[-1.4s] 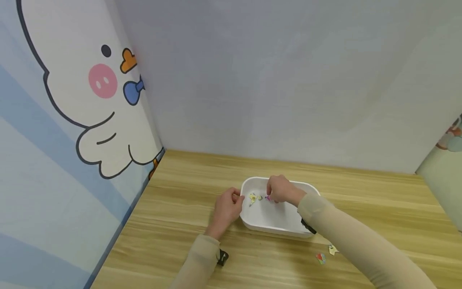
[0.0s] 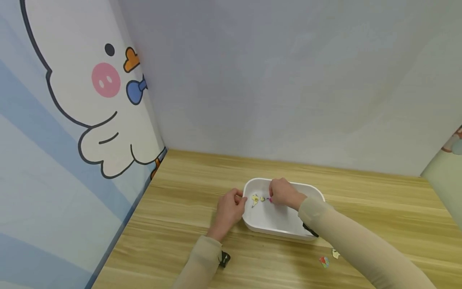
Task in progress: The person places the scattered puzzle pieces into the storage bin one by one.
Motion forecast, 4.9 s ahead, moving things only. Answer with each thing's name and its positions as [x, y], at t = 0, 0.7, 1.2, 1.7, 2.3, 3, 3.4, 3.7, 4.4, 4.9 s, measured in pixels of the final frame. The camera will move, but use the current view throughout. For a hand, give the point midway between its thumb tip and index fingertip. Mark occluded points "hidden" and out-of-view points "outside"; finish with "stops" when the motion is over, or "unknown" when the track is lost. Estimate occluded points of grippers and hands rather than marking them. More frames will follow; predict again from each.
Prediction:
right hand: [267, 195] [273, 192] [280, 195] [291, 194] [308, 201] [334, 232] [338, 249] stops

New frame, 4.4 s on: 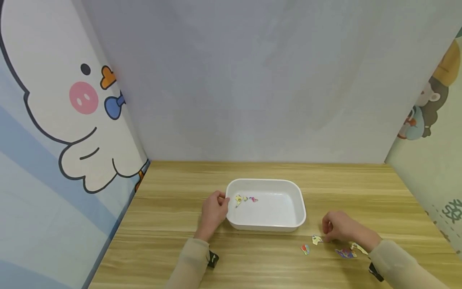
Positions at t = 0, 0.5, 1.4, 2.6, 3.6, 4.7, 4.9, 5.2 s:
small green puzzle piece: [326, 239] [326, 238] [327, 236] [319, 210] [293, 197] [277, 195] [274, 198] [272, 199]
right hand: [317, 232] [317, 231] [320, 229] [308, 205] [284, 191] [270, 190] [268, 193] [267, 193]

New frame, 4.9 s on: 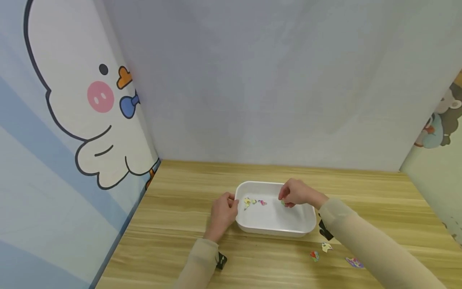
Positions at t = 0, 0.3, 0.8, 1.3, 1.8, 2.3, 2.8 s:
small green puzzle piece: [283, 202] [281, 203] [278, 204] [275, 205] stops

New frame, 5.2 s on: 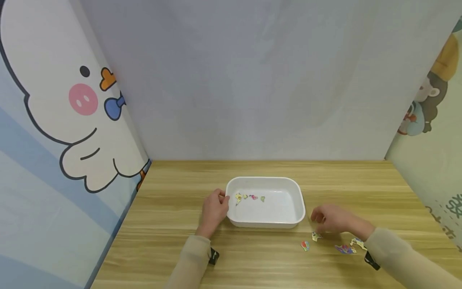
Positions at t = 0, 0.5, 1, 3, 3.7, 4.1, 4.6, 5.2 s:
pale yellow puzzle piece: [315, 236] [314, 236] [314, 236] [321, 228] [318, 203] [312, 194] [300, 190] [290, 192]
right hand: [307, 221] [305, 228] [305, 229] [313, 222] [311, 199] [305, 190] [295, 186] [284, 187]

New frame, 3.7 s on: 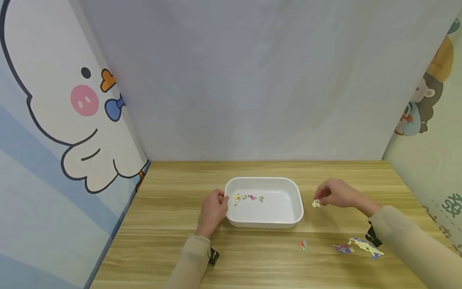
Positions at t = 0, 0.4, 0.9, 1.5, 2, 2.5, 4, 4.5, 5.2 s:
pale yellow puzzle piece: [316, 203] [310, 194] [298, 190] [288, 192] [277, 194] [272, 197] stops
right hand: [309, 198] [303, 190] [293, 186] [283, 187] [273, 189] [268, 191] [266, 194] [265, 195] [270, 187]

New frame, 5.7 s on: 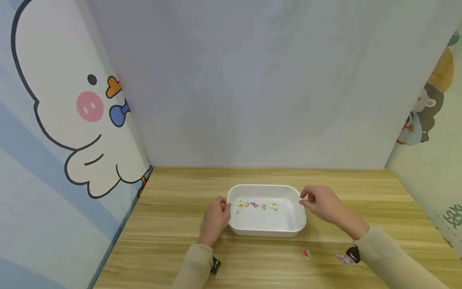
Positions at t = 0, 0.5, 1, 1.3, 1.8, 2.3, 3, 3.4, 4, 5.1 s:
red and green puzzle piece: [308, 254] [308, 254] [308, 254] [305, 254] [305, 252] [305, 251] [304, 246] [299, 233] [290, 208] [283, 201]
right hand: [294, 198] [313, 217] [300, 243] [296, 247] [297, 248] [298, 246] [295, 239] [292, 227] [286, 204] [278, 198]

